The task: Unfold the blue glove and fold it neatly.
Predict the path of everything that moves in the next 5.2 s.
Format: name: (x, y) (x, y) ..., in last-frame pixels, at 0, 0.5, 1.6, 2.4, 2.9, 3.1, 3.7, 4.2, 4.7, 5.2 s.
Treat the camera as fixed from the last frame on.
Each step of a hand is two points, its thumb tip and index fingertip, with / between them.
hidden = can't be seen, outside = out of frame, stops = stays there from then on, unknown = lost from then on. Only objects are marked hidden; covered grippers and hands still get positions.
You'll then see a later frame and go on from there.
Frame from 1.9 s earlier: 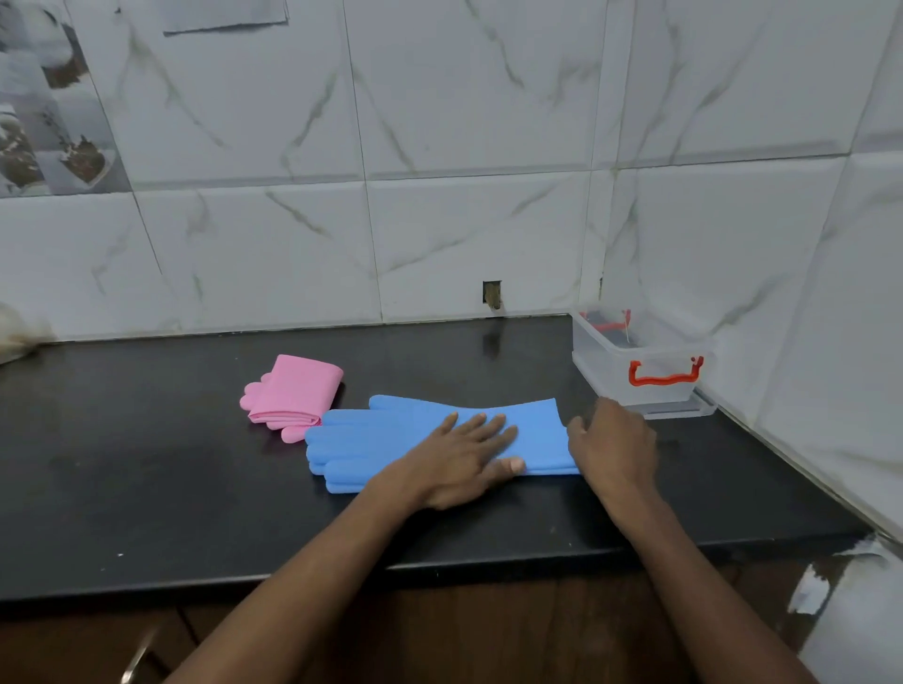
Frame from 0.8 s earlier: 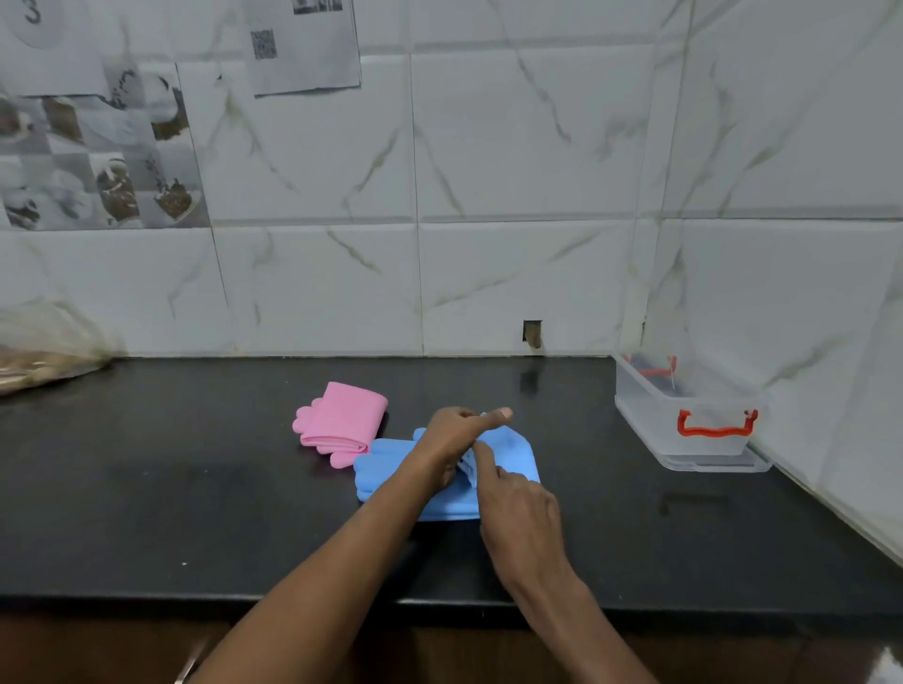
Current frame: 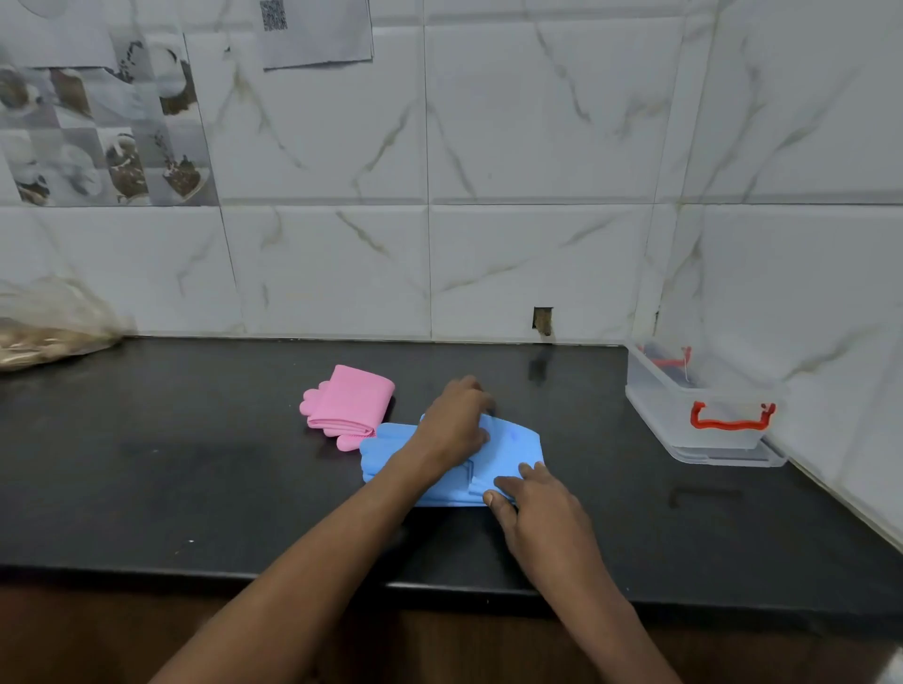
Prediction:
blue rubber gloves: (459, 465) (457, 465) (418, 450) (421, 452) (430, 445) (434, 446) (433, 446) (402, 400) (354, 389) (351, 385)
left hand: (484, 426)/(495, 409) (475, 456)/(482, 429) (405, 407)/(389, 398) (391, 414)/(358, 376) (429, 419)/(436, 413) (435, 422)/(432, 407) (436, 418)/(434, 395) (403, 391)/(403, 381) (362, 386)/(353, 395) (360, 378)/(332, 384)
right hand: (486, 482)/(491, 469) (498, 448)/(536, 473) (430, 488)/(415, 430) (404, 453)/(435, 421) (427, 425)/(435, 404) (455, 392)/(475, 407) (461, 391)/(449, 405) (466, 405)/(491, 404) (460, 441)/(479, 407) (463, 445)/(475, 409)

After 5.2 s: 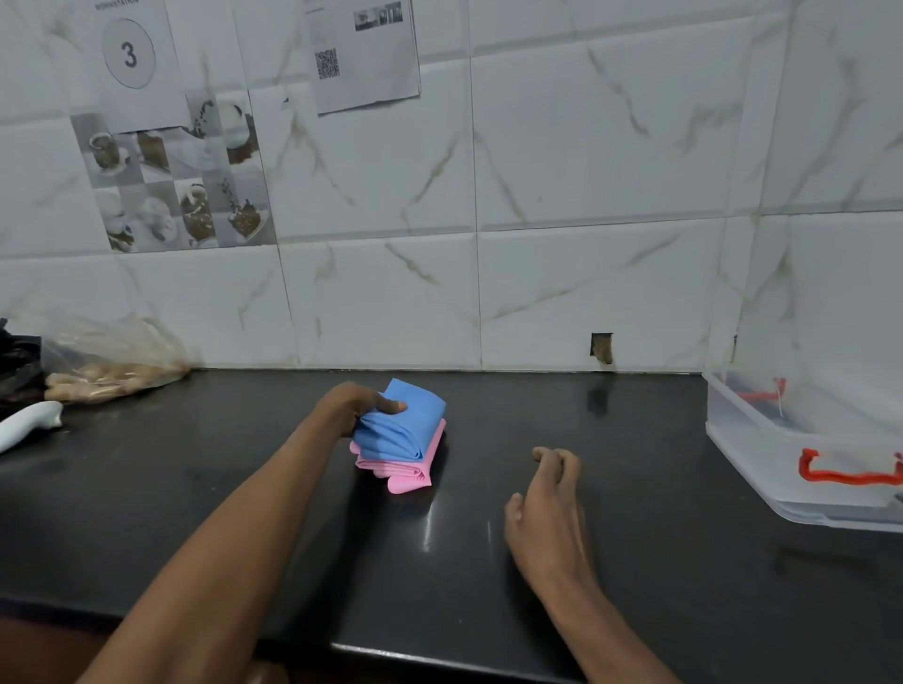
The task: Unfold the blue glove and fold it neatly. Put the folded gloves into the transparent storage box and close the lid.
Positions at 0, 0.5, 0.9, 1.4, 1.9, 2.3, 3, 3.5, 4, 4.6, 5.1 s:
blue rubber gloves: (401, 422) (401, 438) (398, 425) (398, 425) (398, 425) (398, 425) (398, 425) (398, 425) (401, 419) (402, 394) (521, 354)
transparent storage box with red latches: (808, 444) (808, 444) (808, 444) (805, 449) (719, 410) (580, 451) (571, 468) (585, 469) (592, 474) stops
left hand: (410, 415)/(382, 419) (430, 420)/(420, 394) (450, 394)/(445, 366) (509, 474)/(517, 471) (501, 457)/(507, 447) (526, 470)/(507, 400) (527, 471)/(510, 423) (515, 457)/(497, 405) (439, 454)/(396, 410) (373, 413)/(375, 400) (485, 355)/(488, 345)
right hand: (523, 493)/(534, 453) (516, 491)/(529, 455) (522, 479)/(534, 459) (733, 415)/(743, 418) (732, 423)/(720, 418) (624, 467)/(622, 471) (598, 470)/(607, 449) (661, 429)/(652, 405) (700, 425)/(687, 392) (692, 426)/(692, 397) (628, 346)/(641, 306)

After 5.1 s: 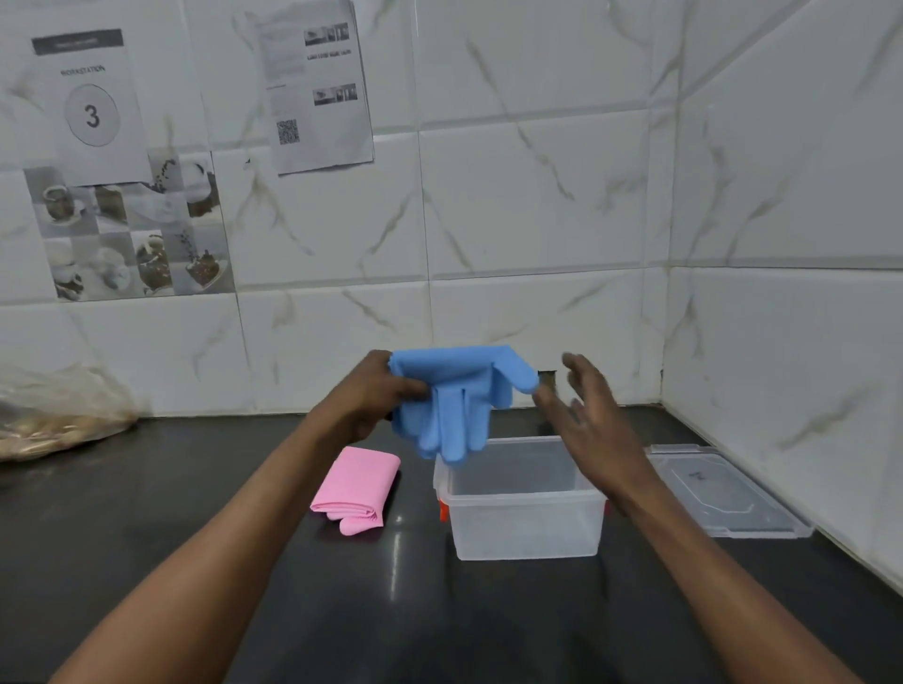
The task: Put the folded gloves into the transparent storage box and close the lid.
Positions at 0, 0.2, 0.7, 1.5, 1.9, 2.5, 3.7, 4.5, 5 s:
blue rubber gloves: (457, 395) (496, 417) (522, 462) (526, 513) (531, 515) (521, 516) stops
pink rubber gloves: (357, 488) (357, 488) (357, 488) (357, 488) (357, 488) (357, 488) (341, 488) (389, 383) (508, 420)
left hand: (426, 397)/(430, 388) (470, 424)/(478, 408) (475, 456)/(484, 455) (515, 473)/(512, 482) (520, 510)/(519, 496) (493, 506)/(492, 502) (403, 483)/(358, 490) (384, 384)/(423, 365) (471, 436)/(499, 410)
right hand: (542, 386)/(558, 351) (550, 366)/(529, 384) (565, 454)/(567, 437) (549, 485)/(549, 490) (548, 484)/(557, 458) (542, 502)/(539, 501) (530, 427)/(531, 437) (482, 370)/(463, 425) (511, 416)/(514, 403)

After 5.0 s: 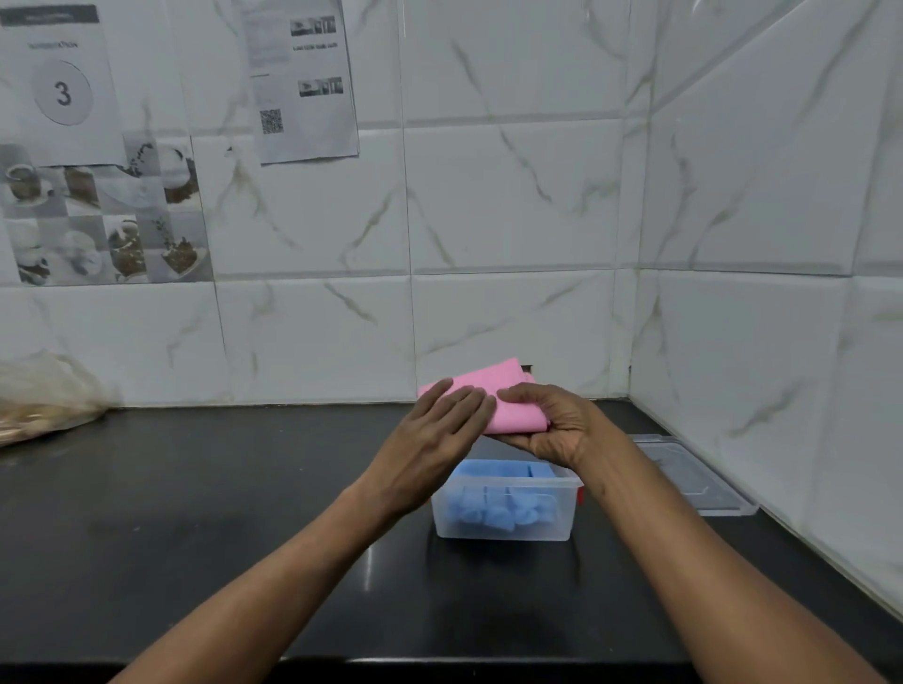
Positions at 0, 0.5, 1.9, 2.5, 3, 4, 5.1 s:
pink rubber gloves: (491, 399) (483, 363) (504, 469) (496, 469) (505, 465) stops
transparent box lid: (684, 475) (684, 475) (684, 475) (684, 475) (684, 475) (667, 471) (533, 392)
left hand: (453, 421)/(480, 397) (457, 363)/(466, 369) (477, 447)/(471, 444) (466, 459)/(468, 464) (464, 423)/(475, 424) (453, 430)/(458, 439) (416, 409)/(422, 396)
right hand: (491, 402)/(494, 392) (503, 370)/(501, 354) (530, 453)/(521, 452) (519, 451)/(516, 452) (519, 430)/(513, 422) (687, 500)/(673, 484) (619, 382)/(608, 380)

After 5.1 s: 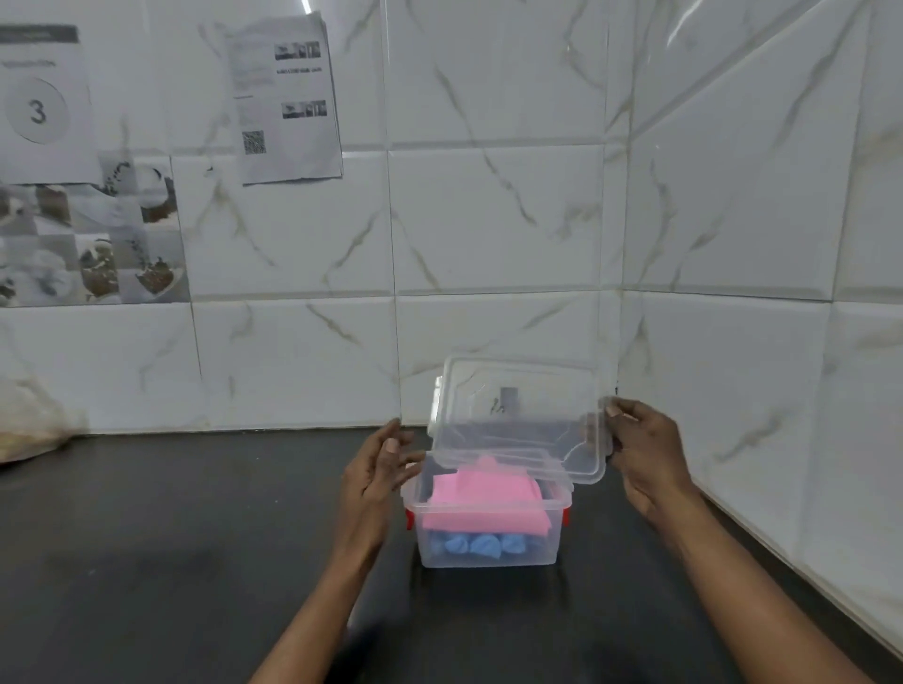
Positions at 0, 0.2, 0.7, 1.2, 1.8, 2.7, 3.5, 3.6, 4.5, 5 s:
transparent box lid: (518, 419) (502, 446) (486, 468) (483, 475) stops
left hand: (396, 438)/(403, 423) (422, 435)/(420, 421) (414, 449)/(397, 470) (411, 465)/(396, 478) (419, 452)/(421, 441) (552, 491)/(523, 435) (554, 494)/(530, 441) (555, 494)/(531, 441) (427, 466)/(427, 498) (426, 472)/(431, 481)
right hand: (606, 407)/(595, 405) (581, 431)/(566, 437) (562, 457)/(568, 472) (554, 456)/(554, 462) (545, 458)/(545, 456) (558, 465)/(545, 481) (544, 457)/(543, 470) (544, 460)/(542, 468) (516, 449)/(510, 450) (416, 487)/(429, 448)

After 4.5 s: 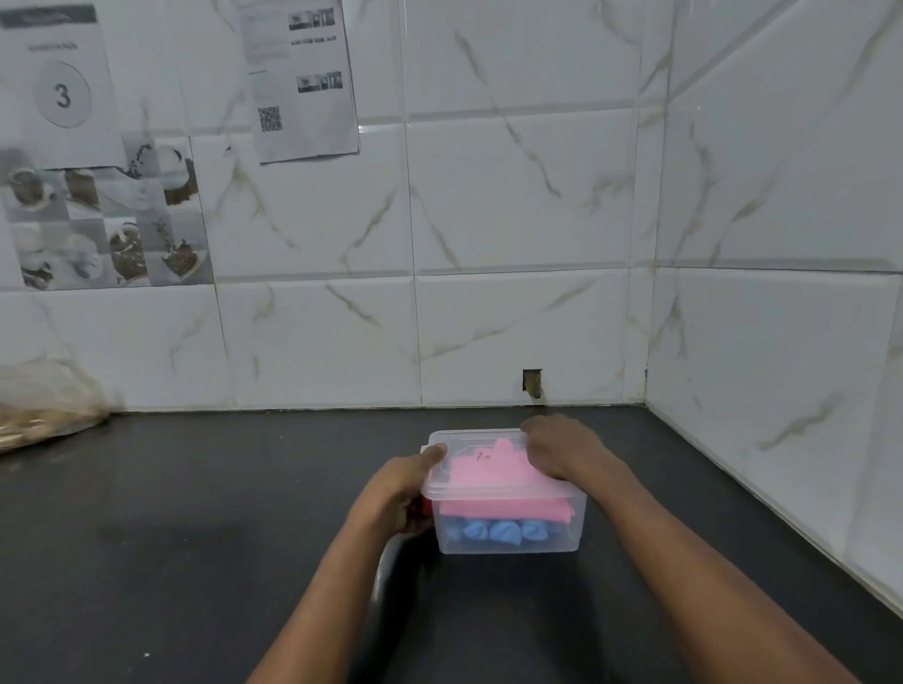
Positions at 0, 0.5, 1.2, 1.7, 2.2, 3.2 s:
transparent storage box with red latches: (506, 502) (505, 502) (507, 503) (507, 503) (507, 502) (478, 425)
transparent box lid: (501, 463) (509, 463) (509, 462) (508, 462) (509, 462) (476, 402)
left hand: (445, 449)/(445, 481) (444, 456)/(450, 465) (439, 463)/(447, 456) (443, 461)/(447, 459) (433, 460)/(444, 466) (446, 430)/(441, 402)
right hand: (538, 434)/(532, 434) (433, 470)/(448, 431) (429, 475)/(438, 434) (428, 476)/(439, 434) (436, 474)/(441, 440) (512, 423)/(504, 401)

